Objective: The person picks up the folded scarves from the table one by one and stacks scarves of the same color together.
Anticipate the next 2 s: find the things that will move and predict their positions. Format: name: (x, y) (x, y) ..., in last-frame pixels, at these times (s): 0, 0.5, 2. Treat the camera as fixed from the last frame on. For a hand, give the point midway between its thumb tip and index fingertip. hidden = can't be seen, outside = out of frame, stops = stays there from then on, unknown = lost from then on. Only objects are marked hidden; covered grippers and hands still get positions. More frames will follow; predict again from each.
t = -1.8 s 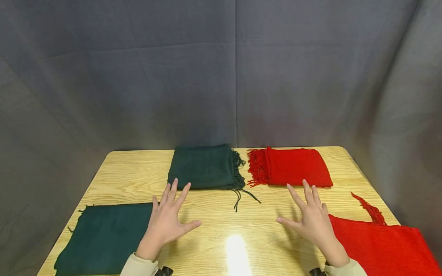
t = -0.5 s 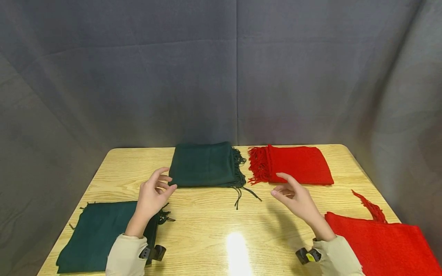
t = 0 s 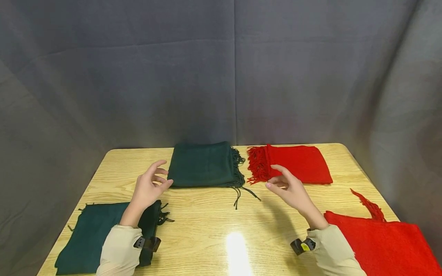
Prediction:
left hand: (174, 169) (171, 161) (172, 148)
right hand: (267, 174) (262, 165) (242, 151)

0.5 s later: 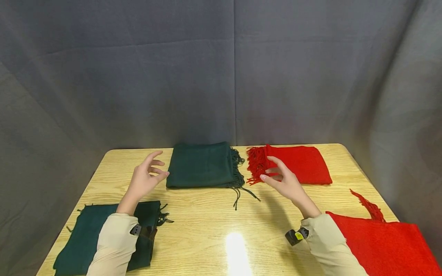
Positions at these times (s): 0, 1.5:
left hand: (170, 161) (171, 148)
right hand: (262, 165) (242, 151)

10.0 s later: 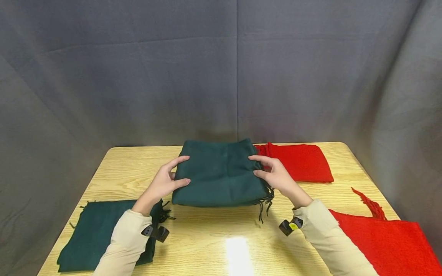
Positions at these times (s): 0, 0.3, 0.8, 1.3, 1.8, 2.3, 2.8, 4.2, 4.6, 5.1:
folded dark green scarf: (220, 173) (223, 177) (229, 185) (235, 197) (238, 208) (240, 218) (240, 225) (239, 233) stops
left hand: (193, 167) (194, 171) (197, 177) (203, 189) (206, 198) (207, 208) (208, 214) (205, 224) (204, 224) (196, 226)
right hand: (250, 163) (254, 166) (260, 174) (266, 185) (269, 196) (270, 205) (269, 213) (268, 224) (269, 224) (280, 220)

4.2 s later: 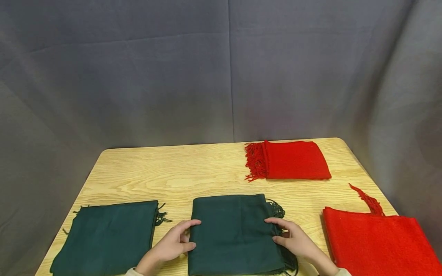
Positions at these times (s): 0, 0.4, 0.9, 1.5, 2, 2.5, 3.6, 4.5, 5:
left hand: (202, 226) (201, 226) (192, 228) (182, 226) (169, 222) (155, 214) (132, 207) (115, 209) (105, 209)
right hand: (266, 223) (267, 223) (278, 220) (270, 223) (258, 222) (235, 224) (203, 223) (185, 215) (175, 217)

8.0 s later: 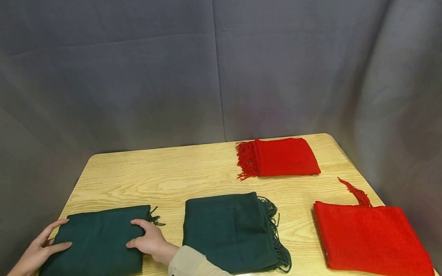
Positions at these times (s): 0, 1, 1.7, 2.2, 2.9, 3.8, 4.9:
folded dark green scarf: (98, 244) (98, 244) (101, 241) (105, 237) (114, 233) (123, 228) (143, 224)
left hand: (83, 220) (87, 223) (86, 220) (87, 217) (96, 215) (101, 210) (116, 205)
right hand: (134, 230) (133, 231) (136, 223) (140, 217) (150, 212) (159, 205) (182, 198)

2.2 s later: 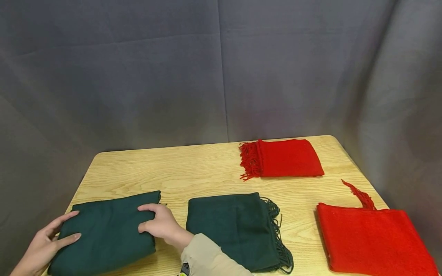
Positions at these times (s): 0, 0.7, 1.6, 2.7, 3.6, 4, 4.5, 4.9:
folded dark green scarf: (109, 234) (119, 230) (127, 226) (146, 222) (175, 217) (191, 214) (207, 215) (218, 216)
left hand: (92, 214) (101, 212) (106, 207) (121, 203) (144, 197) (157, 198) (173, 198) (183, 200)
right hand: (144, 215) (154, 210) (163, 204) (186, 197) (211, 192) (223, 192) (237, 194) (248, 197)

